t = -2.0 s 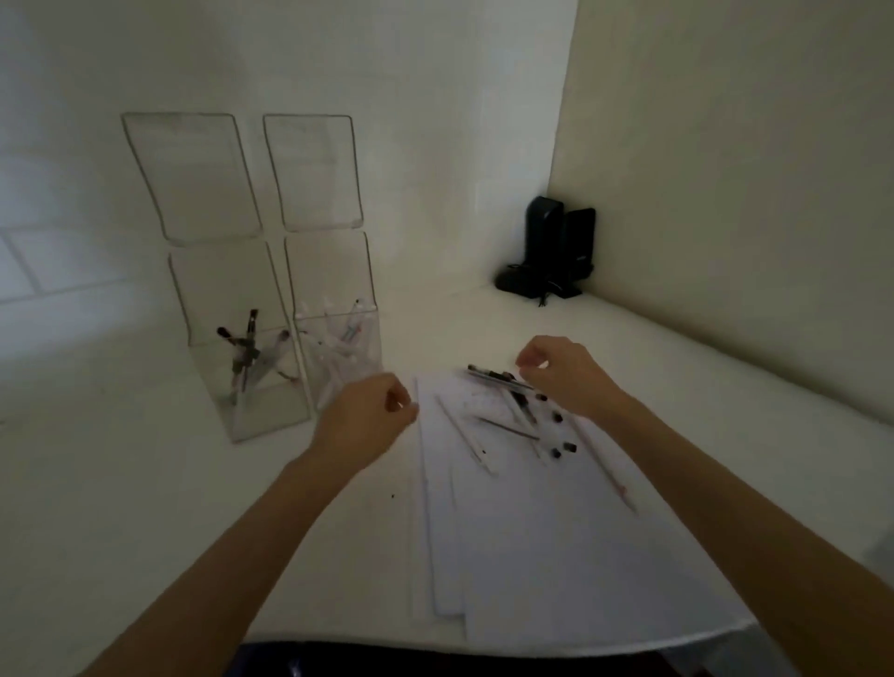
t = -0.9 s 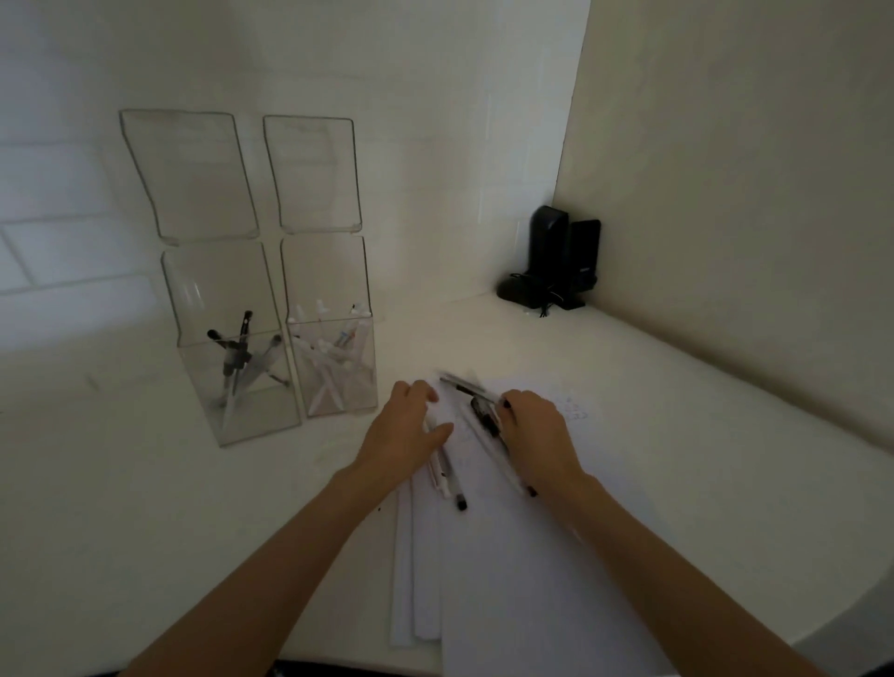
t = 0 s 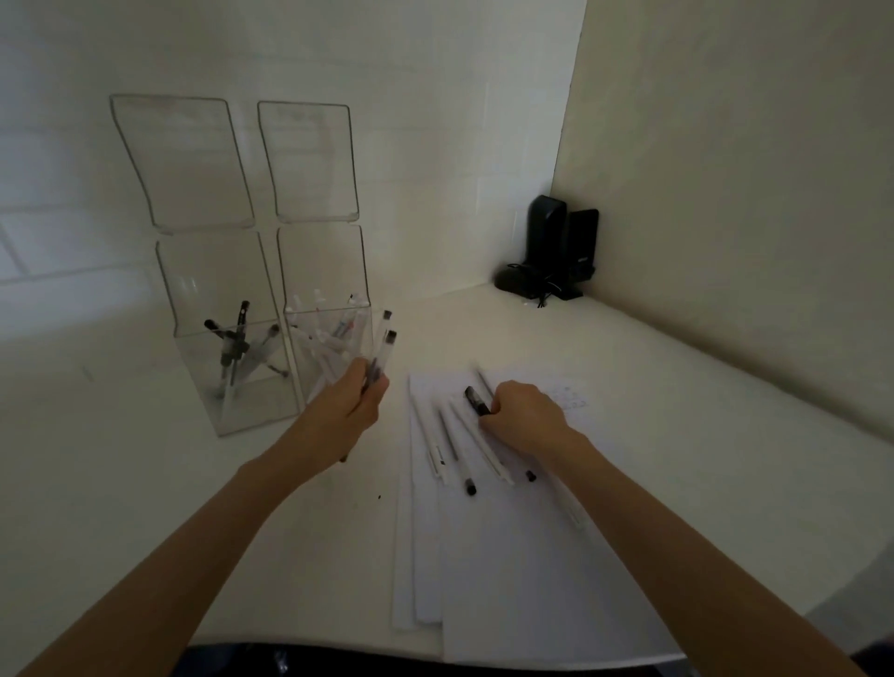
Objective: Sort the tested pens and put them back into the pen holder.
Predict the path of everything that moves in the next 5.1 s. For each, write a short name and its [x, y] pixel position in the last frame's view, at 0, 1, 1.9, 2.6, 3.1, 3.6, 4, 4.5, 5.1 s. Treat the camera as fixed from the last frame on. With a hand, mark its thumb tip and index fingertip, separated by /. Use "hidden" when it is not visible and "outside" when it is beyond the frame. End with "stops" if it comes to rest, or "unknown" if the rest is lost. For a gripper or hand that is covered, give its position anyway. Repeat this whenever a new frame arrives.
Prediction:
pair of clear black-capped pens: [374, 368] [179, 308] hidden hidden hidden hidden hidden hidden hidden
pair of black gel pens: [486, 413] [415, 379] [220, 234] hidden hidden hidden hidden hidden hidden
pair of white pens: hidden hidden hidden hidden [455, 442] [476, 441] [445, 445] [259, 281] [311, 292]
white pen: [564, 498] [564, 498] [564, 498] [564, 498] [567, 482] [525, 403] [504, 360] [351, 267] [319, 271]
left hand: [386, 376]/[379, 396] [208, 307]/[208, 315] [187, 295]/[144, 258] [336, 364]/[323, 353] [435, 426]/[408, 441] [470, 403]/[450, 428] [453, 411]/[439, 433] [242, 296]/[244, 300] [305, 275]/[285, 261]
right hand: [483, 415]/[498, 416] [404, 360]/[399, 349] [226, 245]/[197, 244] [458, 326]/[450, 334] [540, 454]/[560, 466] [500, 397]/[521, 405] [496, 363]/[495, 372] [387, 292]/[380, 290] [354, 262]/[366, 256]

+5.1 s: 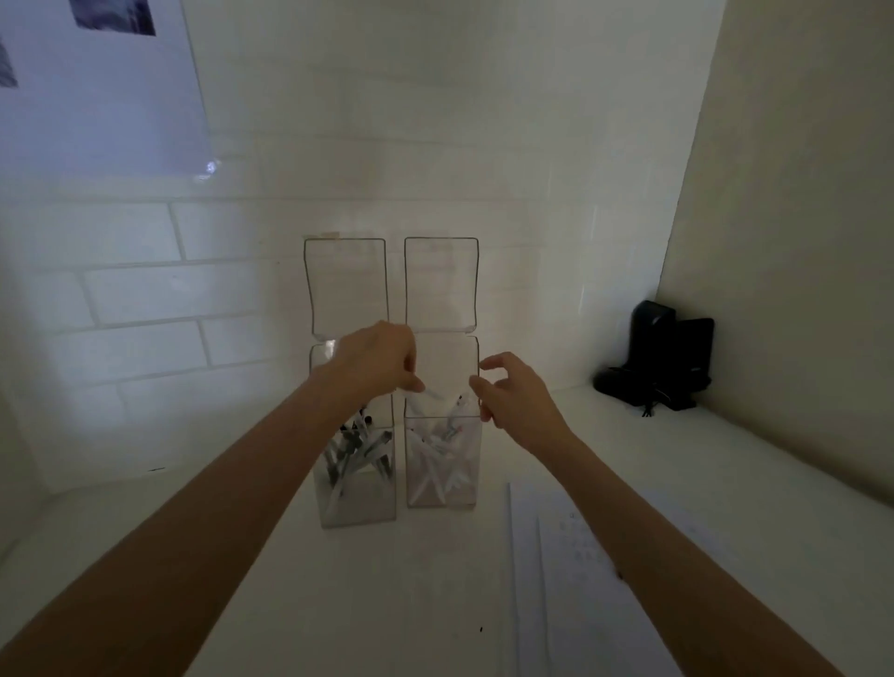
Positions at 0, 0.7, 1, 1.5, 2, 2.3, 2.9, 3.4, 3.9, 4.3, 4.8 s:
clear lidded holder of black pens: [355, 440] [355, 440] [355, 440] [355, 440] [355, 440] [355, 440] [355, 440] [352, 435] [357, 439] [362, 436] [349, 399]
clear pen with black end: hidden [585, 515] [535, 439] [334, 427] [337, 388] hidden hidden hidden hidden hidden hidden
left hand: [426, 383]/[409, 369] [441, 447]/[427, 413] [393, 444]/[397, 438] [307, 407]/[318, 403] [331, 344]/[328, 340] [333, 394]/[313, 368] [361, 449]/[312, 394] [348, 454]/[306, 392] [341, 464]/[297, 401] [366, 473]/[304, 407] [354, 426]/[308, 386]
right hand: [471, 374]/[480, 367] [585, 521]/[602, 526] [544, 449]/[543, 453] [362, 449]/[360, 449] [430, 434]/[425, 425] [481, 401]/[477, 393] [426, 376]/[432, 372] [395, 297]/[377, 281] [422, 416]/[398, 374] [441, 405]/[488, 378] [447, 431]/[467, 381]

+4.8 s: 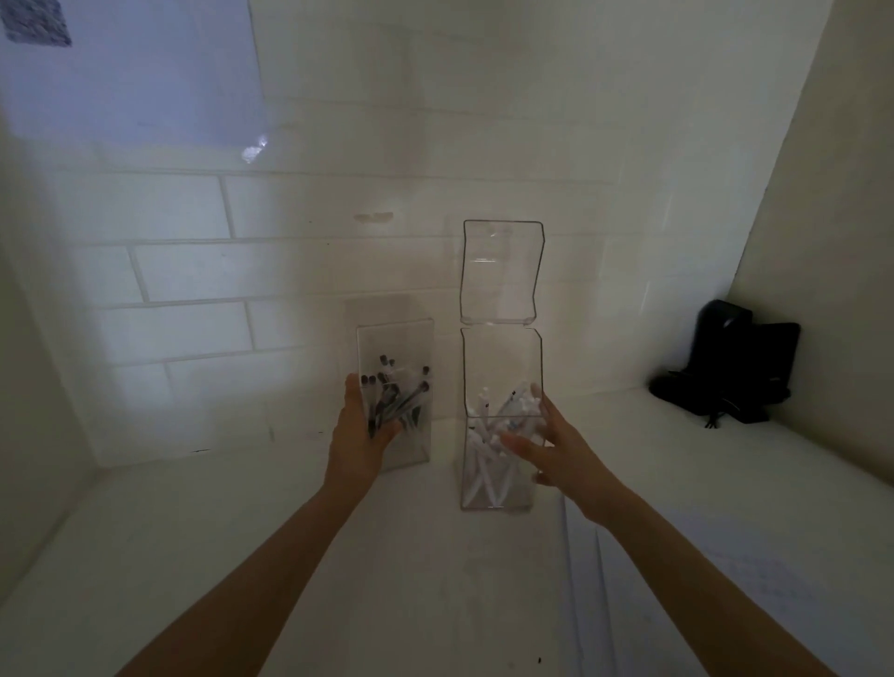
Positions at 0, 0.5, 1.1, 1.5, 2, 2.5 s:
clear lidded holder of white pens: [501, 422] [504, 421] [505, 420] [505, 426] [477, 395] [467, 380]
left hand: [399, 421]/[353, 376] [481, 461]/[451, 430] [490, 453]/[459, 387] [494, 451]/[459, 399] [402, 419]/[348, 371] [400, 417]/[354, 371]
right hand: [502, 435]/[525, 382] [591, 320]/[559, 336] [545, 331]/[557, 298] [510, 430]/[563, 377] [475, 421]/[495, 387] [466, 402]/[489, 380]

